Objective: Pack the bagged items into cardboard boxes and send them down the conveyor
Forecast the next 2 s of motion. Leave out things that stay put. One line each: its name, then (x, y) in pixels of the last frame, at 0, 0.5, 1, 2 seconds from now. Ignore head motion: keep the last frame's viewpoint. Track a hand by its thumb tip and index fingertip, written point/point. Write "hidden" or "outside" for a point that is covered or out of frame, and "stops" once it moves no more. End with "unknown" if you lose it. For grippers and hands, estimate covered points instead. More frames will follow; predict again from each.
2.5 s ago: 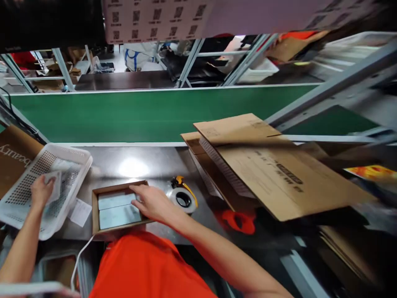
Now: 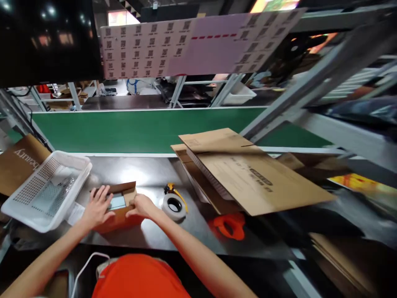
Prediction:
small brown cardboard box: (117, 207) (116, 215) (139, 207) (132, 209)
yellow tape dispenser with clear tape: (174, 204) (173, 206) (184, 207) (148, 201)
left hand: (114, 210)/(112, 198) (100, 220)/(105, 214) (124, 203)/(127, 201) (132, 192)/(133, 198)
right hand: (125, 218)/(131, 208) (177, 202)/(179, 195) (186, 203)/(184, 193) (161, 204)/(143, 198)

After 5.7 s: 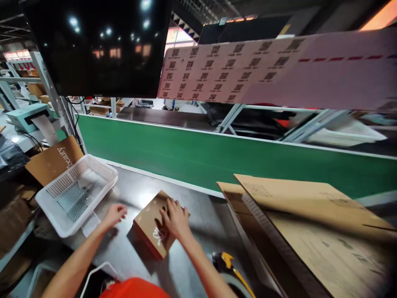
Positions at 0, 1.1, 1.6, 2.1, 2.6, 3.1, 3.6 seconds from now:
small brown cardboard box: (156, 225) (167, 233) (167, 233) (167, 233) (167, 233) (166, 238) (165, 234)
printed shipping label: hidden (154, 229) outside outside outside (169, 229) (164, 224)
white label backing paper: hidden hidden hidden hidden hidden (109, 264) (118, 255)
right hand: (162, 211)/(164, 201) (154, 218)/(152, 208) (160, 247)/(154, 244) (161, 261)/(152, 259) (163, 279)/(159, 283) (173, 218)/(171, 212) (157, 220)/(159, 206)

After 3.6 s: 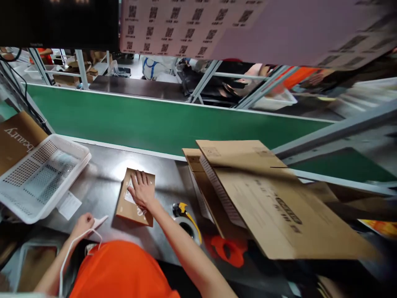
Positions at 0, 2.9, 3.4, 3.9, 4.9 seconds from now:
small brown cardboard box: (136, 199) hidden (155, 117) stops
larger Sbeauty cardboard box: (19, 141) (19, 141) (19, 141) (47, 147) (150, 212)
printed shipping label: (131, 192) hidden (157, 111) stops

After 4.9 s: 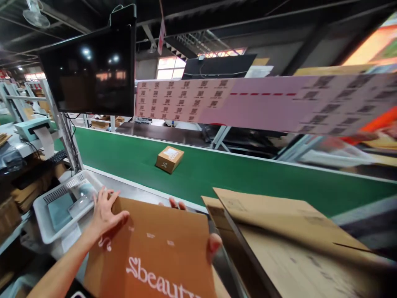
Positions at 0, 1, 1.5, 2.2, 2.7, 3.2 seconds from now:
larger Sbeauty cardboard box: (152, 252) (137, 261) (125, 265) (129, 242) (123, 249) (145, 265)
left hand: (124, 210)/(120, 194) (116, 190)/(129, 183) (110, 196)/(123, 201) (112, 211)/(123, 204) (107, 232)/(115, 215) (121, 255)/(128, 224)

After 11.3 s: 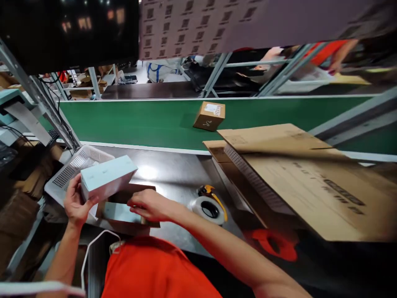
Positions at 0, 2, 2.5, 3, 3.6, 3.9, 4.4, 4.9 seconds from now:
light blue product box: (109, 178) (139, 210) (139, 210) (139, 210) hidden hidden hidden hidden
light blue product box: (123, 214) (140, 197) (140, 197) (140, 197) hidden hidden hidden hidden
clear bubble wrap bag: hidden hidden (68, 203) (91, 198) (123, 191) (126, 187) (121, 183) (103, 176)
small pink bottle with white cap: hidden hidden (87, 167) (141, 175) (144, 202) (151, 193) (148, 189) (141, 188)

